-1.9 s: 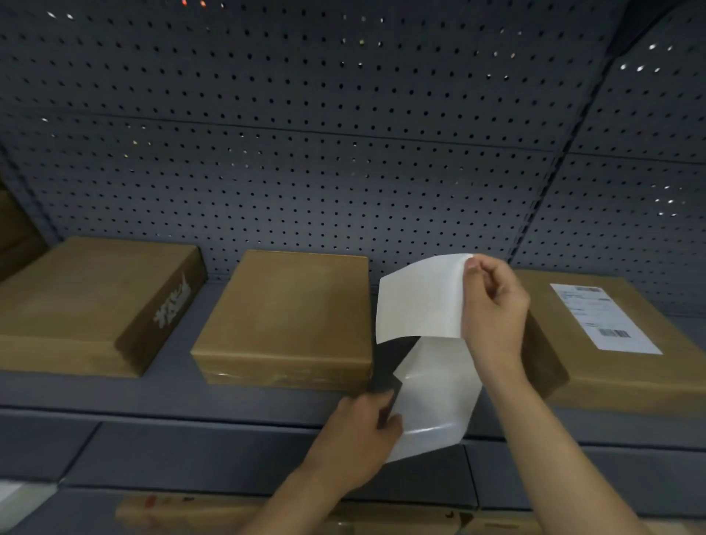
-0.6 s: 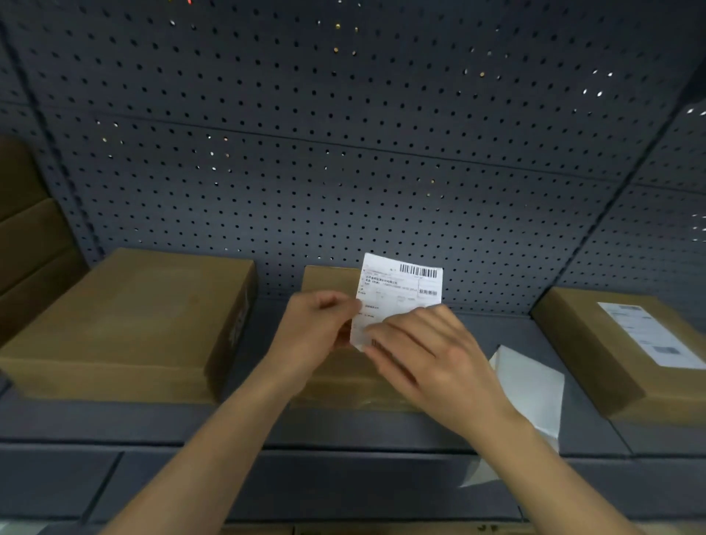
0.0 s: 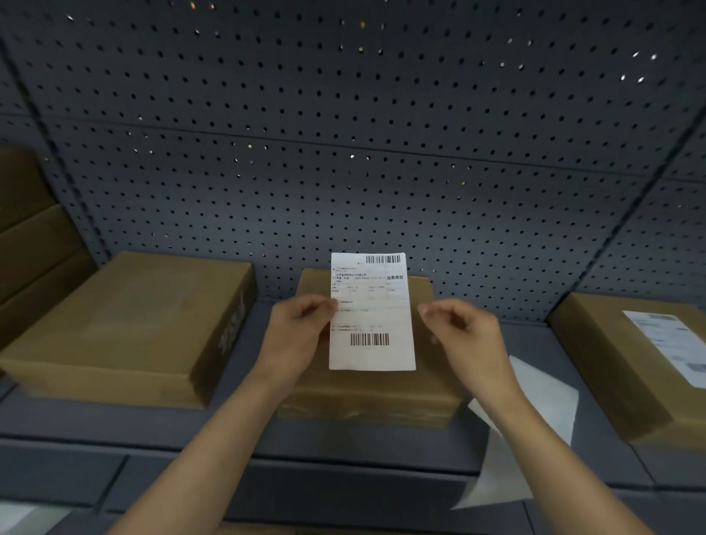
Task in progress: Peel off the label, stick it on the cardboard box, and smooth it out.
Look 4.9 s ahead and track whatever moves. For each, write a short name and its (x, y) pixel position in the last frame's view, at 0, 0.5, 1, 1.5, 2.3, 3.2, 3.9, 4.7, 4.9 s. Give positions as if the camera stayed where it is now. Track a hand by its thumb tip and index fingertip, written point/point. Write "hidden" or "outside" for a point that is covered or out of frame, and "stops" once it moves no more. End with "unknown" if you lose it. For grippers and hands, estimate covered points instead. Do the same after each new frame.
left hand: (333, 301)/(343, 312) (343, 323)/(344, 309) (344, 332)/(346, 308) (344, 335)/(344, 312) (345, 342)/(348, 306) (344, 339)/(318, 287) (350, 289)/(321, 279) (319, 314)/(312, 303) (320, 312)/(297, 294)
right hand: (420, 306)/(416, 314) (400, 320)/(396, 323) (391, 326)/(394, 320) (391, 330)/(395, 323) (391, 337)/(398, 328) (390, 342)/(401, 318) (388, 289)/(403, 293) (366, 342)/(354, 314) (360, 361)/(342, 331)

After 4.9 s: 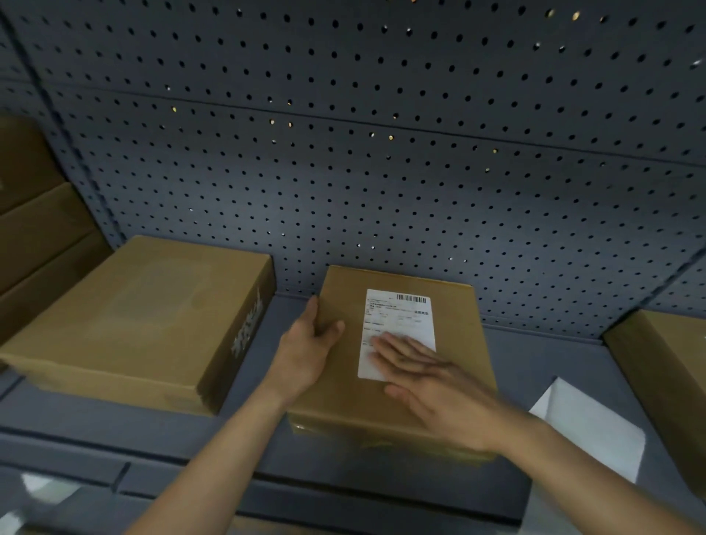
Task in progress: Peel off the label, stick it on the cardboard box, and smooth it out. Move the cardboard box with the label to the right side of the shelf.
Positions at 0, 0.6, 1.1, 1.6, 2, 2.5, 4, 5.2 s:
white shipping label: (397, 331) (397, 331) (397, 331) (397, 331) (397, 331) (397, 331) (605, 414) outside
flat brown cardboard box: (397, 355) (397, 355) (397, 355) (397, 355) (397, 355) (396, 353) (552, 400) outside
left hand: (344, 318)/(319, 293) (342, 317)/(318, 290) (342, 318)/(314, 291) (341, 317)/(316, 291) (338, 316)/(314, 290) (336, 311)/(300, 287) (430, 396)/(422, 337) outside
right hand: (390, 386)/(369, 344) (364, 368)/(352, 326) (372, 299)/(369, 272) (348, 367)/(340, 323) (366, 297)/(363, 271) (430, 327)/(430, 297) outside outside

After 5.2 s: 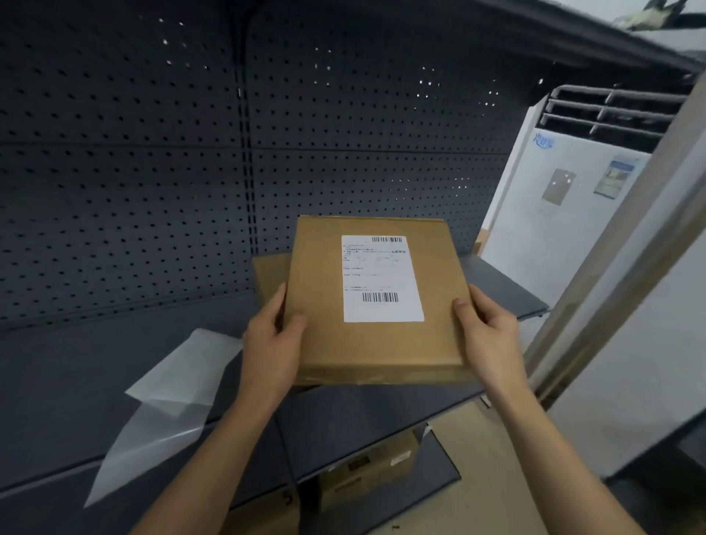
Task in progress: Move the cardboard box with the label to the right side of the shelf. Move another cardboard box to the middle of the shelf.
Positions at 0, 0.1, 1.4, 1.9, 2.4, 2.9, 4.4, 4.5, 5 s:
white shipping label: (379, 277) (359, 266) (325, 242) stops
flat brown cardboard box: (381, 298) (361, 289) (318, 268) (317, 270) (329, 261) stops
left hand: (300, 309)/(291, 273) (284, 301)/(275, 266) (281, 261)/(289, 249) (281, 258)/(275, 254) (189, 327)/(185, 316) outside outside outside outside
right hand: (461, 295)/(449, 282) (435, 276)/(426, 266) (378, 245)/(368, 248) (379, 236)/(380, 232) (291, 266)/(273, 252) outside outside outside outside

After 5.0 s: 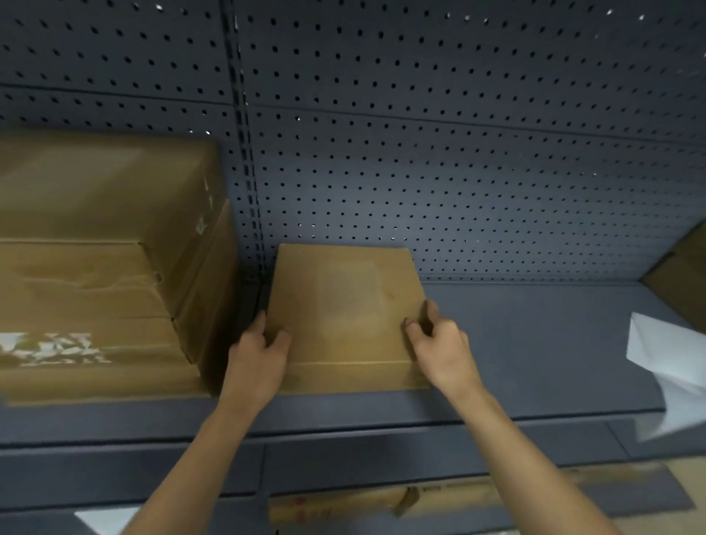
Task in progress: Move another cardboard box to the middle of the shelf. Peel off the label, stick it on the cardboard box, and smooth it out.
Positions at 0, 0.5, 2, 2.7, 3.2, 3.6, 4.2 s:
flat cardboard box with label residue: (347, 317) (456, 333) (566, 316) (586, 317) stops
white label backing strip: (671, 370) (671, 370) (671, 370) (671, 370) (665, 374) outside outside
left hand: (285, 325)/(267, 301) (395, 335)/(402, 315) (522, 317)/(522, 310) (615, 313)/(615, 299) (683, 309)/(685, 304) (689, 293)/(702, 302) (692, 277)/(687, 286)
right hand: (412, 320)/(422, 304) (536, 352)/(561, 335) (617, 315)/(615, 298) (696, 330)/(680, 330) outside outside outside

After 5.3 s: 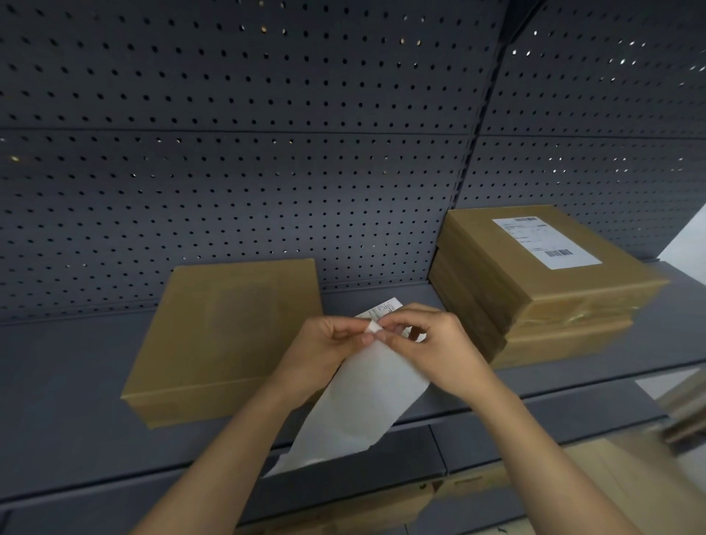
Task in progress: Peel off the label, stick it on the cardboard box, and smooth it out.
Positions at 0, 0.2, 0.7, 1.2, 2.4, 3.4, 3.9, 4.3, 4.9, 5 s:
white label backing strip: (359, 395) (357, 399) (357, 396) (381, 390) (382, 377) (385, 393) (378, 441) stops
white shipping label: hidden hidden hidden hidden (426, 239) (339, 261) (251, 290) (228, 302) (229, 300) (219, 296)
left hand: (370, 334)/(384, 326) (375, 336)/(386, 330) (377, 334)/(388, 328) (381, 301)/(387, 318) (359, 365)/(364, 370) (360, 384)/(345, 411) (200, 275)/(237, 295) (202, 278)/(225, 295) (194, 302)/(203, 304) (185, 298)/(193, 302)
right hand: (378, 334)/(375, 324) (379, 337)/(375, 327) (390, 330)/(380, 331) (397, 302)/(393, 317) (456, 194)/(443, 207) (375, 215)/(362, 216) (284, 273)/(279, 269) (256, 305)/(240, 300) (202, 354)/(213, 327) (205, 344)/(222, 320)

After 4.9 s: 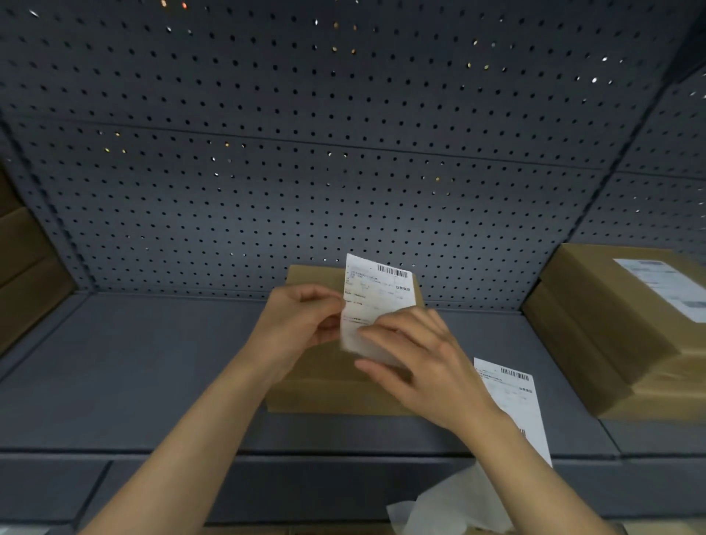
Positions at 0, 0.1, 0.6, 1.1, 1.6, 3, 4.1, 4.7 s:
white shipping label: (377, 306) (369, 301) (360, 301) (359, 293) (364, 292) (358, 303) (357, 313) (356, 315)
left hand: (340, 302)/(348, 306) (333, 298)/(338, 303) (324, 298)/(330, 298) (328, 302)/(326, 300) (328, 297)/(318, 291) (332, 330)/(328, 317) (332, 327)/(317, 305) (339, 305)/(323, 297)
right hand: (360, 353)/(364, 329) (367, 344)/(371, 323) (399, 304)/(391, 313) (391, 298)/(387, 305) (395, 295)/(387, 301) (380, 324)/(389, 312) (377, 328)/(388, 307) (373, 306)/(389, 309)

